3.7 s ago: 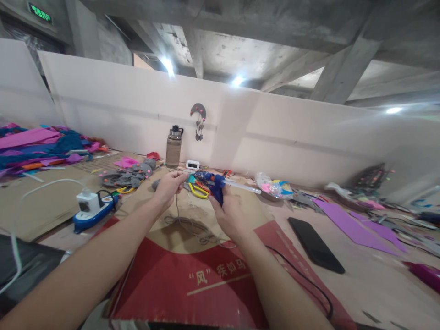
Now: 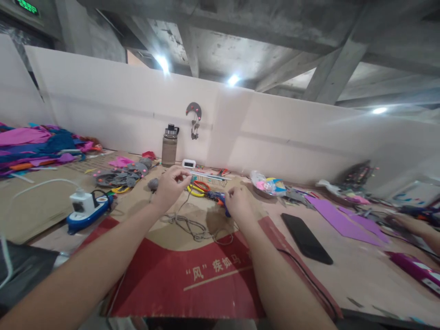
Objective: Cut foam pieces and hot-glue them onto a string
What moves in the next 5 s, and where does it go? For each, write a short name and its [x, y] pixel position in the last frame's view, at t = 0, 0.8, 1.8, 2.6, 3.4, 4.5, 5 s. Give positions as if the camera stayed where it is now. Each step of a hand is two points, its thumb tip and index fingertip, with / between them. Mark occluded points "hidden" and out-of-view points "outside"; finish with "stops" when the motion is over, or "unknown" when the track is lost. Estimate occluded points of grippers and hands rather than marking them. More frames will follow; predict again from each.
small teal foam cutout: [194, 179] [205, 187] [205, 188] [206, 189] [205, 190] [205, 193] [204, 195]
left hand: [190, 177]/[191, 177] [205, 186]/[204, 184] [205, 186]/[204, 188] [207, 187]/[206, 188] [206, 186]/[204, 189] [203, 191]/[202, 193] [202, 193]/[203, 194]

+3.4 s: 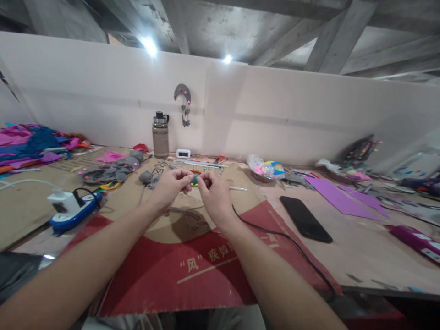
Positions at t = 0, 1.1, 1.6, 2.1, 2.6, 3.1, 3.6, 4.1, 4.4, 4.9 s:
small teal foam cutout: [195, 180] [196, 183] [195, 186] stops
left hand: [195, 175]/[194, 179] [193, 181]/[193, 183] [192, 184]/[193, 185] [192, 186]/[194, 188] [194, 181]/[194, 184] [191, 186]/[194, 187] [192, 175]/[191, 182] [178, 165]/[175, 175] [181, 168]/[181, 173] [181, 166]/[180, 182]
right hand: [199, 178]/[199, 181] [201, 180]/[197, 179] [201, 183]/[198, 183] [201, 186]/[199, 187] [202, 186]/[200, 187] [201, 186]/[200, 188] stops

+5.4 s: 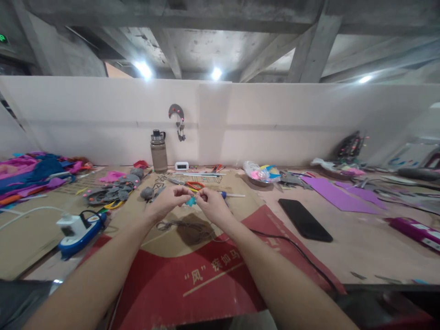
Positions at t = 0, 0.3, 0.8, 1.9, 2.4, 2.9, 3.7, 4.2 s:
left hand: [191, 197]/[194, 197] [192, 199]/[192, 200] [190, 196]/[189, 199] [179, 185]/[181, 193] [179, 189]/[182, 190] unknown
right hand: [197, 197]/[198, 202] [196, 198]/[196, 201] [196, 194]/[193, 194] [200, 196]/[200, 200] [200, 198]/[200, 201] [199, 199]/[198, 202] [197, 196]/[196, 198] [196, 196]/[196, 199]

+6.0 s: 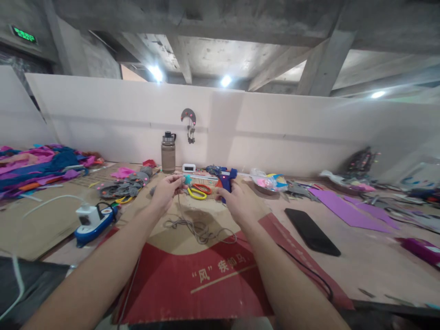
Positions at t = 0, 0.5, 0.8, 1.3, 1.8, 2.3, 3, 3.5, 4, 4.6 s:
blue hot glue gun: [225, 177] [211, 183] stops
right hand: [220, 187]/[219, 182] [208, 194]/[207, 185] stops

